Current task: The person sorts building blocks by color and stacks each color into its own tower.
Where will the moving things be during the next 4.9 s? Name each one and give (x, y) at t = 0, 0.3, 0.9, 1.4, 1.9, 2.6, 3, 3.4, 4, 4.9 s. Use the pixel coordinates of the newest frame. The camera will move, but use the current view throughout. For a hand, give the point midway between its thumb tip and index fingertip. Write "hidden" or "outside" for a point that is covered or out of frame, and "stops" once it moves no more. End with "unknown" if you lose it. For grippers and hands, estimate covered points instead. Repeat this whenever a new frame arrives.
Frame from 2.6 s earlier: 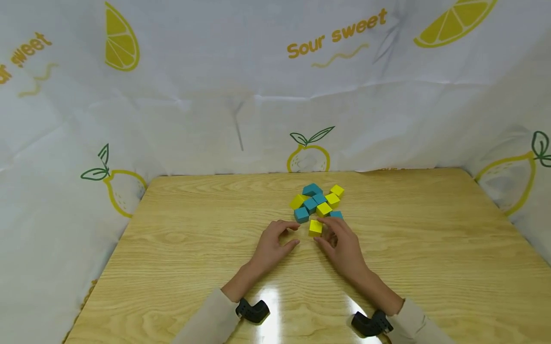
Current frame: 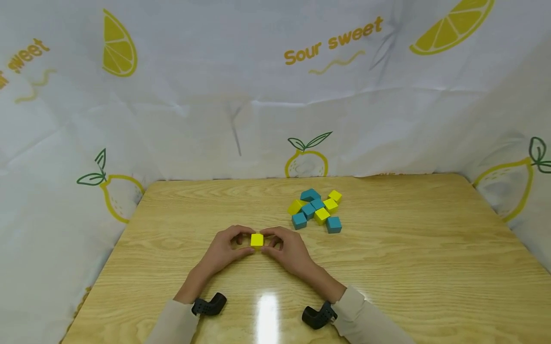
right hand: (267, 242) (267, 242) (270, 241) (290, 233) (322, 227) (330, 218) (331, 219) (331, 218) (328, 216) (320, 217)

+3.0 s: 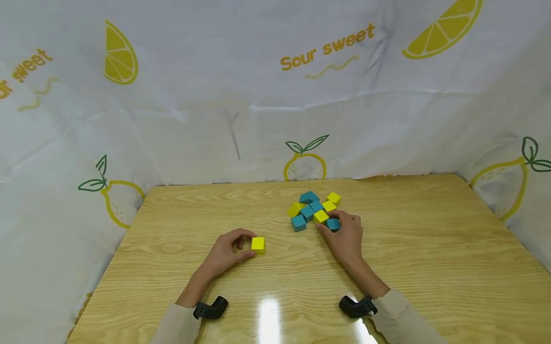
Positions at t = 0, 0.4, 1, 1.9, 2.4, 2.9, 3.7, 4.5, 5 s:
yellow cube block: (321, 217) (321, 217) (319, 216) (310, 216) (293, 227) (275, 239) (271, 244) stops
right hand: (329, 220) (330, 219) (327, 218) (319, 219) (302, 230) (284, 241) (279, 245) stops

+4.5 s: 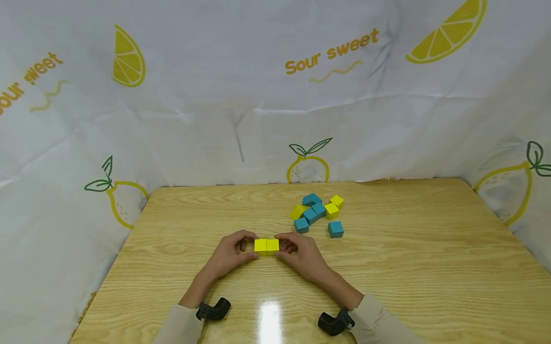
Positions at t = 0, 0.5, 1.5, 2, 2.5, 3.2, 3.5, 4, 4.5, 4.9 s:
yellow cube block: (331, 210) (331, 210) (331, 210) (331, 210) (331, 210) (331, 210) (331, 210) (332, 212) (341, 214) (343, 216)
right hand: (280, 247) (281, 247) (280, 246) (303, 221) (335, 206) (341, 207) (340, 207) (340, 210) (350, 212) (354, 215)

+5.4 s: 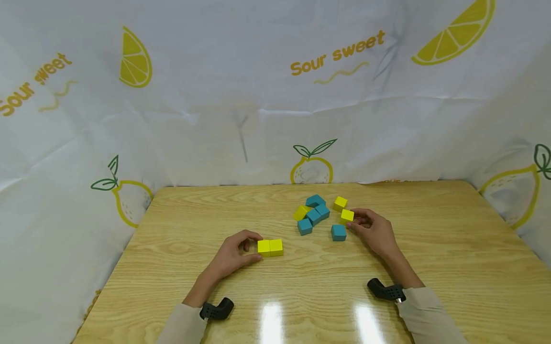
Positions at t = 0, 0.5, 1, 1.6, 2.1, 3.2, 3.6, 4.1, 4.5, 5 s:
yellow cube block: (347, 217) (346, 215) (341, 209) (315, 213) (291, 221) (263, 238) stops
right hand: (357, 218) (357, 215) (352, 211) (326, 215) (301, 222) (272, 239) (271, 242) stops

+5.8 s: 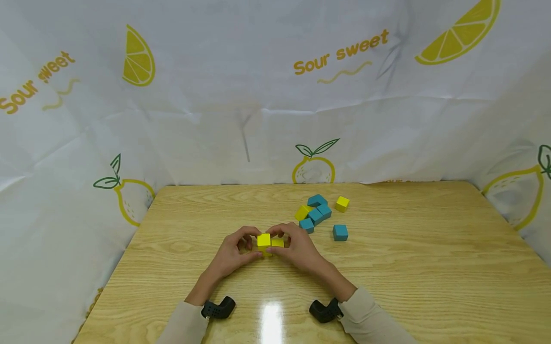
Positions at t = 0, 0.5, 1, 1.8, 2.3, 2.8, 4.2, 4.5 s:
right hand: (272, 243) (272, 243) (272, 243) (283, 230) (308, 211) (334, 201) (353, 203) (353, 204)

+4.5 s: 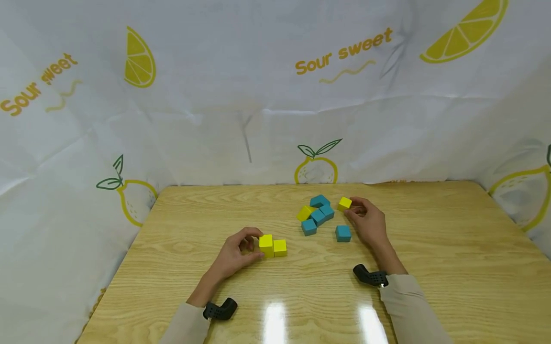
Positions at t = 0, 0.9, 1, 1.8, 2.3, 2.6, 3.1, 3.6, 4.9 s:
yellow cube block: (344, 204) (345, 204) (346, 204) (345, 199) (331, 203) (326, 204) (314, 211) (301, 222) (280, 241)
right hand: (356, 205) (358, 204) (358, 204) (357, 200) (343, 203) (338, 205) (325, 212) (311, 223) (291, 241)

